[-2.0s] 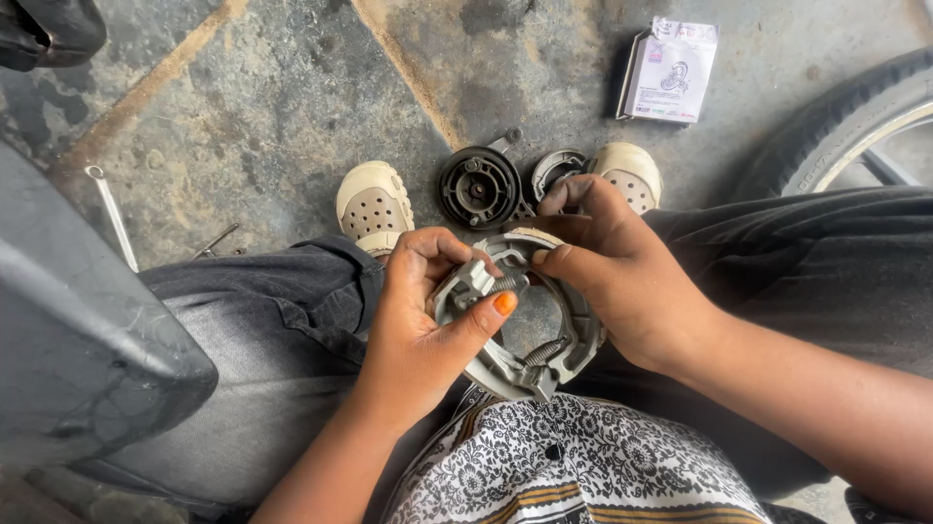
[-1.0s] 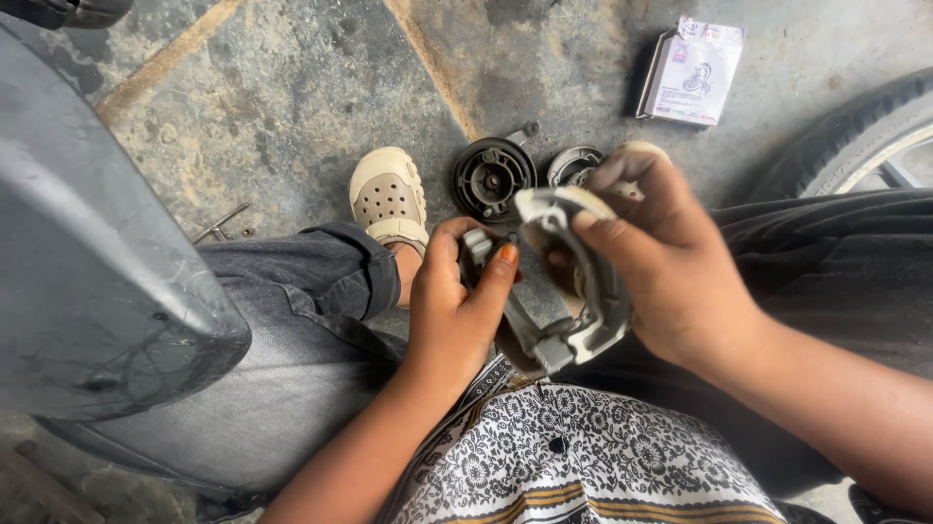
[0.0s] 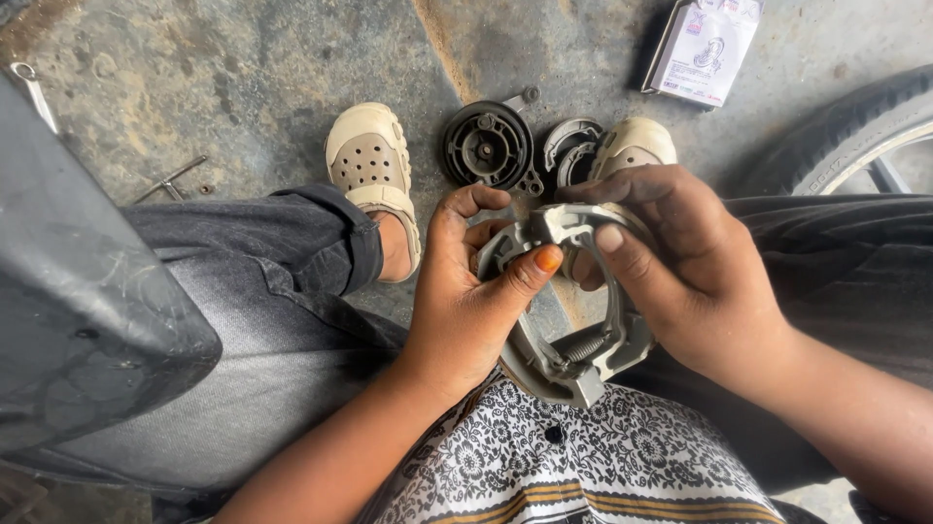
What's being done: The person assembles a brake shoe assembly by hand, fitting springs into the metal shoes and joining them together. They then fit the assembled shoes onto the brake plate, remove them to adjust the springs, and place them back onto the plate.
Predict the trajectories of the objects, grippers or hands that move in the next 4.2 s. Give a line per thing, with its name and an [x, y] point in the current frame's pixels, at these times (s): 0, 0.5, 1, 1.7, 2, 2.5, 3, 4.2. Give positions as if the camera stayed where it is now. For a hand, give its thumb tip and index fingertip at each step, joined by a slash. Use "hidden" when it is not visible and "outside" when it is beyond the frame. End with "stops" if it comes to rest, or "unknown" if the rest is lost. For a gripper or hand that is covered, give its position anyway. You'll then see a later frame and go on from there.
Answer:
grey metal brake shoe: [510, 323] [502, 331] [512, 338] [497, 334] [493, 334] [490, 323] [511, 318] [522, 301]
grey metal brake shoe: [624, 291] [617, 301] [624, 307] [602, 308] [596, 315] [608, 308] [627, 310] [615, 304]
small coil spring: hidden hidden [565, 265] hidden hidden hidden [528, 284] [526, 279]
small coil spring: [585, 348] [574, 358] [600, 362] [573, 363] [575, 376] [567, 361] [582, 362] [571, 355]
left hand: [548, 256]/[508, 196] [553, 267]/[509, 212] [553, 290]/[535, 223] [543, 288]/[508, 213] [542, 288]/[499, 212] [538, 288]/[489, 217] [555, 290]/[515, 232] [557, 273]/[512, 217]
right hand: [605, 240]/[597, 200] [565, 284]/[567, 211] [589, 256]/[595, 209] [588, 256]/[617, 223] [590, 262]/[608, 231] [600, 255]/[601, 205] [585, 252]/[588, 220] [578, 253]/[593, 228]

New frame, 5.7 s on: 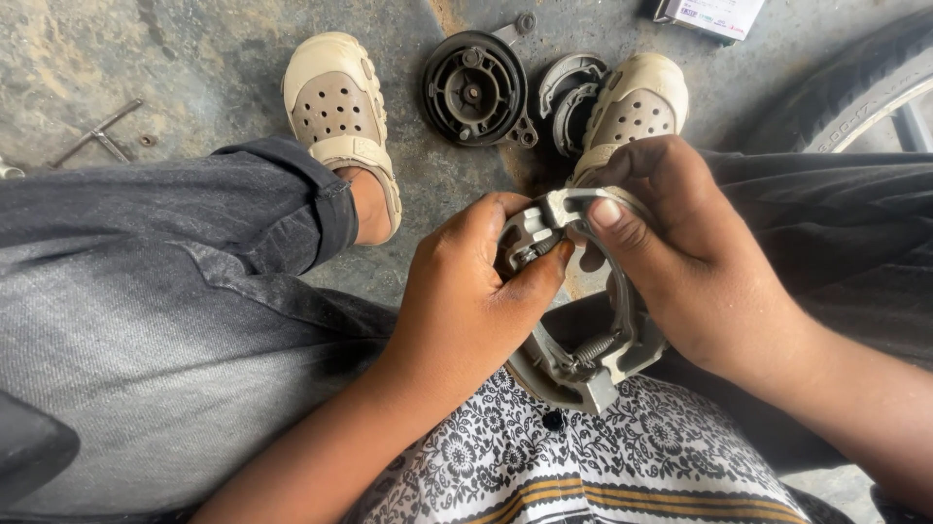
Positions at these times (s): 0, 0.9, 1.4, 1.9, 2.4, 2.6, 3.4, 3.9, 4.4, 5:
grey metal brake shoe: [516, 317] [495, 173] [522, 191] [563, 166] [482, 255] [482, 268] [491, 250] [482, 240] [483, 258] [493, 269]
grey metal brake shoe: [630, 284] [577, 172] [588, 151] [624, 77] [614, 216] [625, 236] [629, 227] [631, 214] [598, 245] [552, 259]
small coil spring: [528, 252] hidden hidden hidden hidden hidden hidden hidden hidden [553, 194]
small coil spring: [593, 346] hidden hidden hidden [555, 278] [562, 295] [563, 275] [556, 269] [562, 283] [545, 273]
left hand: [562, 255]/[538, 222] [518, 173]/[509, 155] [555, 202]/[539, 166] [577, 172]/[571, 143] [527, 191]/[512, 154] [534, 203]/[509, 146] [552, 187]/[507, 124] [511, 155]/[499, 119] [529, 201]/[508, 132] [532, 195]/[497, 113]
right hand: [602, 208]/[606, 175] [575, 148]/[589, 115] [565, 151]/[571, 114] [609, 72]/[613, 47] [602, 145]/[580, 123] [623, 166]/[588, 131] [615, 145]/[591, 127] [627, 124]/[601, 112] [568, 220]/[541, 154] [555, 234]/[562, 182]

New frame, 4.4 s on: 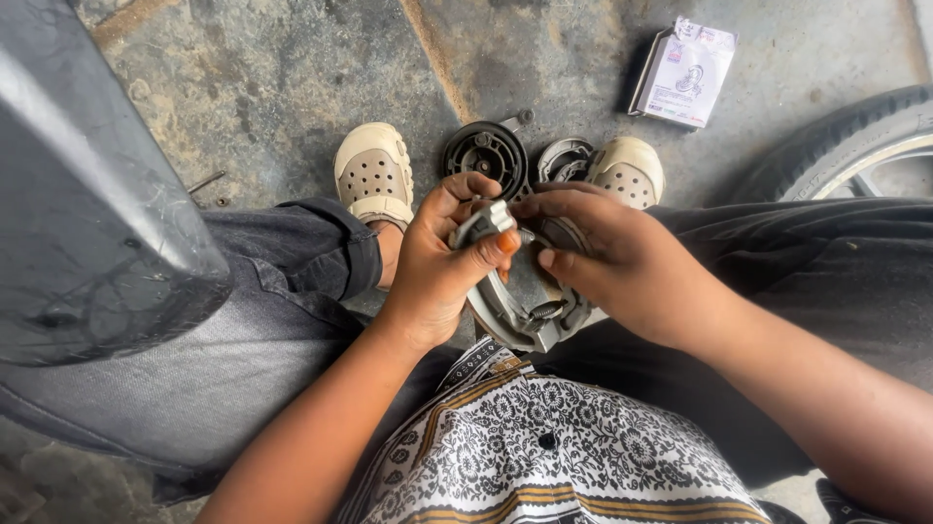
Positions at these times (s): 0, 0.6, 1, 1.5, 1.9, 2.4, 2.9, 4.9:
grey metal brake shoe: [481, 288] [489, 298] [497, 297] [493, 295] [495, 299] [492, 298] [502, 262] hidden
grey metal brake shoe: [571, 277] [536, 289] [544, 275] [535, 270] [550, 291] [543, 276] [549, 294] hidden
small coil spring: [545, 309] [531, 301] [532, 298] [529, 295] [533, 299] [529, 295] hidden hidden
left hand: [516, 242]/[501, 194] [517, 236]/[493, 181] [489, 215]/[494, 184] [489, 212]/[489, 181] [491, 216]/[496, 182] [511, 229]/[491, 183] [514, 259]/[482, 189] unknown
right hand: [546, 256]/[525, 208] [537, 268]/[543, 229] [539, 252]/[547, 222] [549, 247]/[553, 225] [535, 268]/[537, 233] [554, 243]/[547, 233] [561, 238]/[551, 236] [501, 226]/[487, 206]

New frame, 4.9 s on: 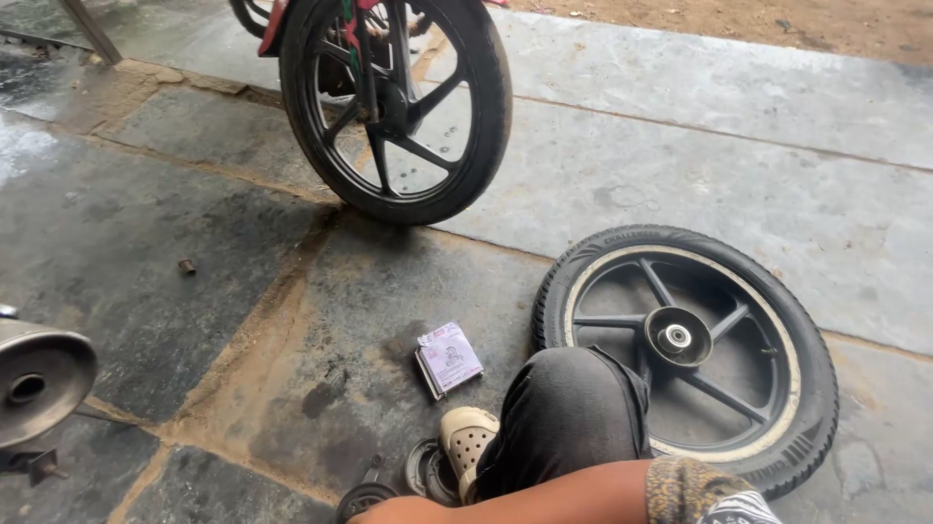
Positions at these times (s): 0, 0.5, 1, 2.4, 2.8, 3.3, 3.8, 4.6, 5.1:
grey metal brake shoe: hidden hidden hidden outside [370, 521] [371, 509] [345, 520] [371, 518] outside

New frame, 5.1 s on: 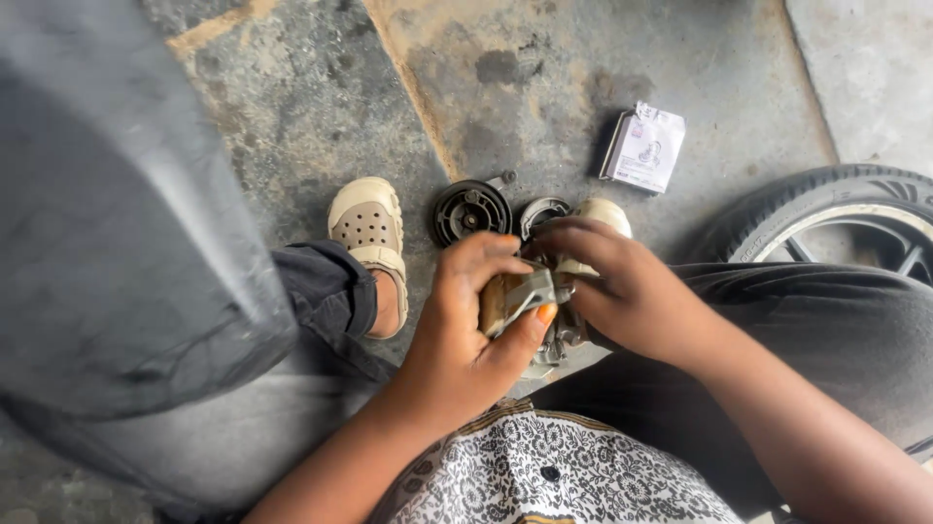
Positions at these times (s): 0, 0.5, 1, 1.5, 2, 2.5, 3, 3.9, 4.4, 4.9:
grey metal brake shoe: [513, 306] [524, 304] [537, 337] [501, 326] [497, 330] [505, 319] [553, 350] [464, 294] [446, 286] [466, 276]
grey metal brake shoe: [561, 298] [463, 250] [505, 253] [547, 256] [584, 261] [573, 256] [524, 283] [531, 250] hidden hidden
small coil spring: [563, 293] [565, 303] [581, 332] [559, 315] [525, 286] [533, 268] [597, 331] [480, 220] [457, 211] [503, 248]
small coil spring: hidden hidden hidden [543, 320] [554, 325] hidden hidden [490, 292] [491, 284] hidden
left hand: [539, 308]/[500, 238] [551, 321]/[530, 229] [557, 354]/[546, 269] [537, 346]/[500, 257] [510, 308]/[454, 247] [515, 298]/[469, 251] [568, 367]/[530, 322] [465, 240]/[423, 197] [443, 231]/[412, 203] [496, 268]/[447, 219]
right hand: [574, 284]/[544, 257] [556, 354]/[558, 341] [543, 291]/[529, 263] [565, 294]/[544, 250] [631, 277]/[591, 231] [611, 246]/[584, 221] [565, 267]/[537, 259] [544, 255]/[542, 238] [497, 290]/[489, 283] [512, 308]/[528, 275]

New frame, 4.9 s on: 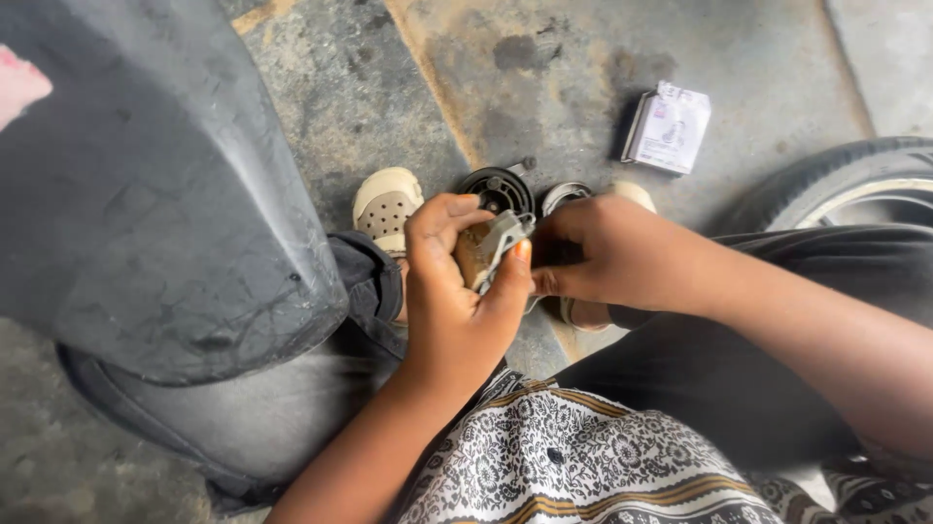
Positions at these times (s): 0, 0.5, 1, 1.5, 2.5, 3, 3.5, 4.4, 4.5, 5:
grey metal brake shoe: [490, 255] [516, 258] [517, 233] [516, 244] [514, 302] [565, 335] [571, 329] [560, 320] [558, 320] [533, 281]
small coil spring: [525, 226] [549, 223] [546, 201] [518, 195] [560, 268] [567, 291] [557, 277] [565, 282] [567, 277] [586, 267]
left hand: [518, 246]/[467, 200] [546, 257]/[509, 207] [534, 228]/[503, 194] [511, 215]/[469, 168] [543, 300]/[505, 247] [552, 303]/[519, 223] [539, 263]/[526, 200] [555, 254]/[522, 193] [550, 251]/[521, 196] [580, 279]/[576, 239]
right hand: [535, 286]/[549, 254] [552, 252]/[551, 221] [545, 241]/[564, 225] [572, 190]/[578, 188] [578, 276]/[557, 249] [587, 287]/[573, 297] [581, 284]/[577, 259] [589, 296]/[579, 261] [587, 297]/[578, 259] [614, 266]/[580, 283]

